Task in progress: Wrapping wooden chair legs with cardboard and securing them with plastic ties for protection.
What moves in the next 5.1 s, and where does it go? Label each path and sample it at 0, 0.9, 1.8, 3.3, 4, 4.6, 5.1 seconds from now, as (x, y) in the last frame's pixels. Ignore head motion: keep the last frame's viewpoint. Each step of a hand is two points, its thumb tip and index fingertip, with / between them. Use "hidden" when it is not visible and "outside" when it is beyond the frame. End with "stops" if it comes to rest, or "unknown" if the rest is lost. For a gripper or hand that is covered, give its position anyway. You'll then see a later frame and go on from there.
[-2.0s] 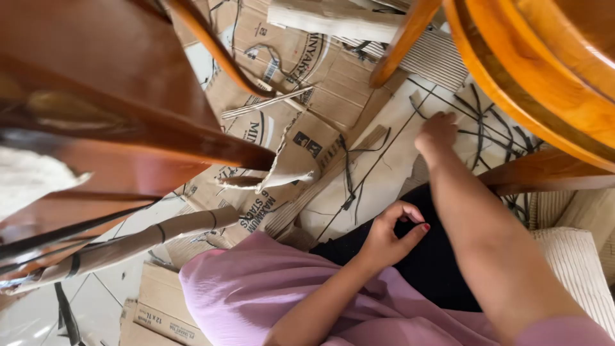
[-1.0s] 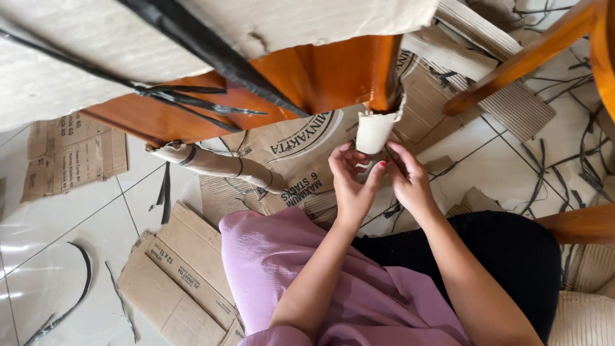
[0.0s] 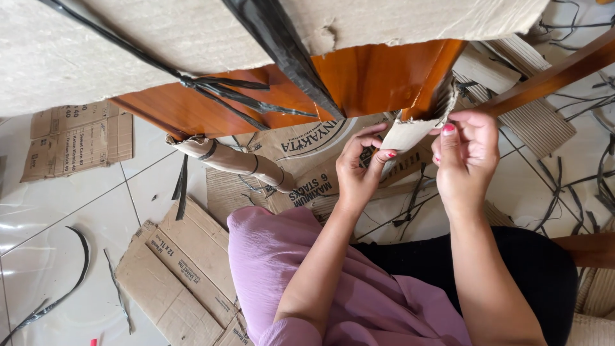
rolled cardboard sleeve: (408, 134) (417, 122) (415, 128) (420, 125) (420, 125) (388, 146) (386, 146)
dark plastic tie: hidden (376, 120) (388, 153) (433, 143) (424, 153) (341, 184) (387, 157)
left hand: (395, 150)/(383, 146) (383, 128)/(366, 94) (402, 181)/(425, 183) (418, 143)/(411, 137) (388, 140)/(391, 146) (335, 173)/(336, 180) (367, 206)/(371, 208)
right hand: (451, 125)/(452, 115) (386, 118)/(396, 108) (402, 136)/(451, 102) (464, 137)/(444, 134) (417, 159)/(434, 142) (400, 116)/(433, 138) (422, 114)/(442, 141)

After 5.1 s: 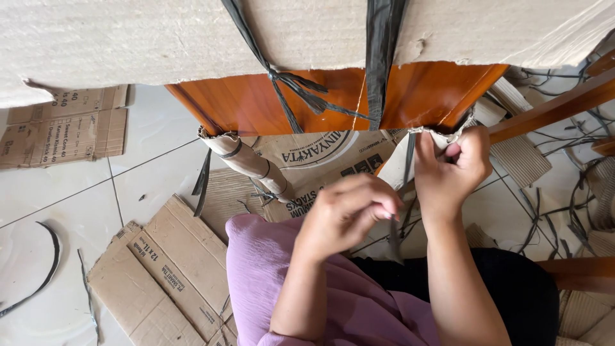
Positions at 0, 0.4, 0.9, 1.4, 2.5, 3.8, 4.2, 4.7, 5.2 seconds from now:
rolled cardboard sleeve: (402, 159) (404, 158) (426, 154) (436, 142) stops
dark plastic tie: (407, 168) (416, 173) (461, 195) (459, 179) (465, 173) (441, 174) (431, 165) (428, 154) (432, 153)
left hand: (396, 210)/(398, 213) (418, 220)/(418, 223) (479, 233)/(481, 232) (436, 162)/(444, 160) (427, 168)/(449, 162) (426, 174)/(420, 183) (403, 162)/(409, 169) (385, 148)/(379, 155) (394, 147)/(386, 152)
right hand: (435, 133)/(453, 158) (426, 126)/(454, 153) (446, 150)/(439, 162) (463, 163)/(443, 176) (477, 185)/(565, 162) (429, 170)/(447, 173) (457, 166)/(441, 167) (470, 154)/(455, 157) (474, 160)/(464, 161)

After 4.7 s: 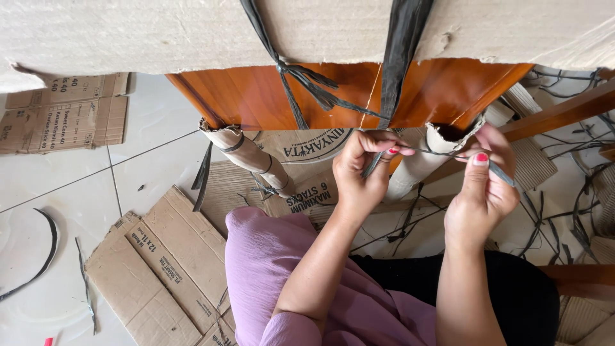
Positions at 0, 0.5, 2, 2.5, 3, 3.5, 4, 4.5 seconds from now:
dark plastic tie: (437, 154) (441, 152) (451, 148) (445, 171) (447, 149) (448, 138) (445, 147) (442, 148)
left hand: (393, 145)/(387, 153) (402, 145)/(394, 150) (437, 145)/(442, 155) (439, 159)/(443, 147) (439, 152)/(434, 152) (433, 151)/(438, 141) (441, 157)/(445, 158) (441, 155)/(441, 153)
right hand: (481, 155)/(464, 157) (485, 161)/(474, 162) (486, 115)/(469, 114) (464, 162)/(440, 168) (449, 160)/(452, 159) (455, 152)/(454, 146) stops

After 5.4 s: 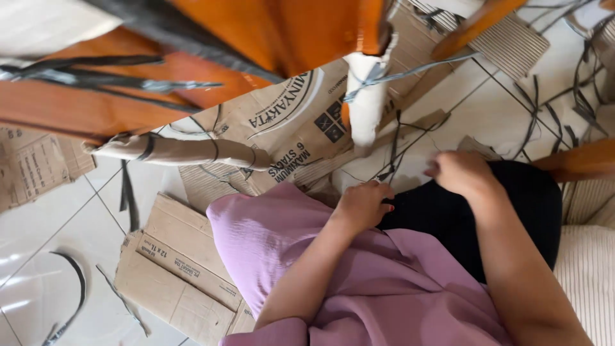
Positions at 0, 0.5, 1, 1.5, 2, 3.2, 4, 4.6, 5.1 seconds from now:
rolled cardboard sleeve: (366, 96) (366, 96) (366, 96) (366, 96) (366, 96) (366, 96) (366, 96) (366, 96) (357, 83)
bunch of black plastic ties: hidden (564, 201) (564, 201) (567, 171) (576, 179) (359, 230) (377, 216) stops
dark plastic tie: hidden hidden hidden hidden hidden (343, 168) (369, 157) (417, 93) (447, 39)
left hand: (392, 208)/(388, 196) (406, 192)/(411, 186) (482, 215)/(498, 223) (574, 262)/(601, 281) (578, 254)/(600, 266) (356, 179)/(359, 179) (364, 168)/(353, 131) (374, 134)/(337, 113) (360, 114)/(339, 100)
right hand: (426, 169)/(432, 168) (420, 152)/(420, 144) (501, 184)/(495, 183) (531, 190)/(574, 181) (572, 202)/(557, 195) (360, 232)/(366, 202) (374, 163)/(368, 156) (479, 99)/(479, 94) (483, 73)/(483, 68)

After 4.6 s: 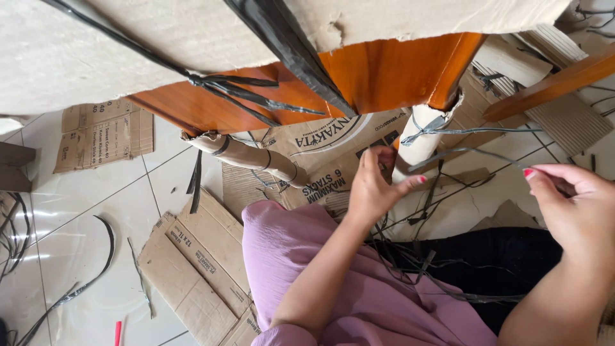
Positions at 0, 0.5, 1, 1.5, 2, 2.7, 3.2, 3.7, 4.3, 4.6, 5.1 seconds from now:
dark plastic tie: (471, 151) (509, 108) (392, 116) (371, 156) (382, 157) (408, 170) (420, 168) (406, 169) (399, 166) (393, 167) (396, 156)
left hand: (421, 180)/(388, 153) (409, 158)/(391, 141) (406, 154)/(396, 131) (408, 153)/(401, 130) (381, 162)/(385, 158) (412, 173)/(414, 173) (411, 174)/(417, 175) (401, 163)/(403, 160) (394, 164)/(397, 161) (380, 163)/(386, 164) (367, 143)/(371, 141)
right hand: (533, 170)/(534, 164) (541, 146)/(542, 141) (430, 148)/(422, 155) (405, 150)/(410, 143) (395, 144)/(413, 143) (419, 172)/(417, 156) (406, 195)/(404, 189) (418, 174)/(413, 171) (404, 172)/(404, 174) (398, 175)/(397, 176) (427, 158)/(431, 159)

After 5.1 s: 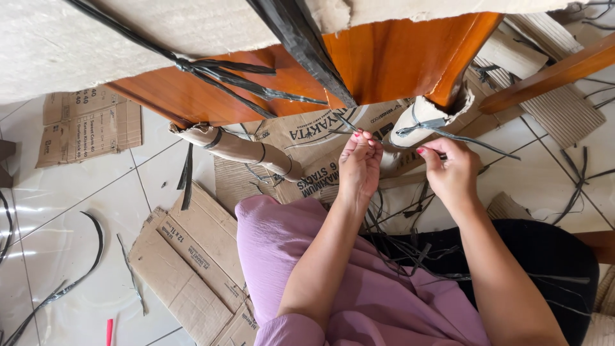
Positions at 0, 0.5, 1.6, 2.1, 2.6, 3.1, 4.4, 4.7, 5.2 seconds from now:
dark plastic tie: (389, 146) (381, 143) (398, 146) (395, 148) (389, 144) (393, 151) (402, 147) stops
dark plastic tie: hidden hidden hidden hidden hidden hidden (370, 186) (371, 184) (396, 173)
left hand: (359, 134)/(364, 131) (389, 141)/(385, 140) (394, 151)/(394, 156) (391, 145)/(384, 141) (389, 156)/(377, 127) (387, 157)/(363, 126) (358, 184)/(360, 171) (360, 184)/(356, 192) (369, 162)/(378, 169)
right hand: (420, 148)/(424, 150) (414, 140)/(415, 142) (404, 160)/(398, 152) (405, 158)/(396, 160) (404, 152)/(395, 153) (402, 155)/(398, 155) (376, 201)/(395, 213) (373, 206)/(380, 199) (427, 181)/(423, 182)

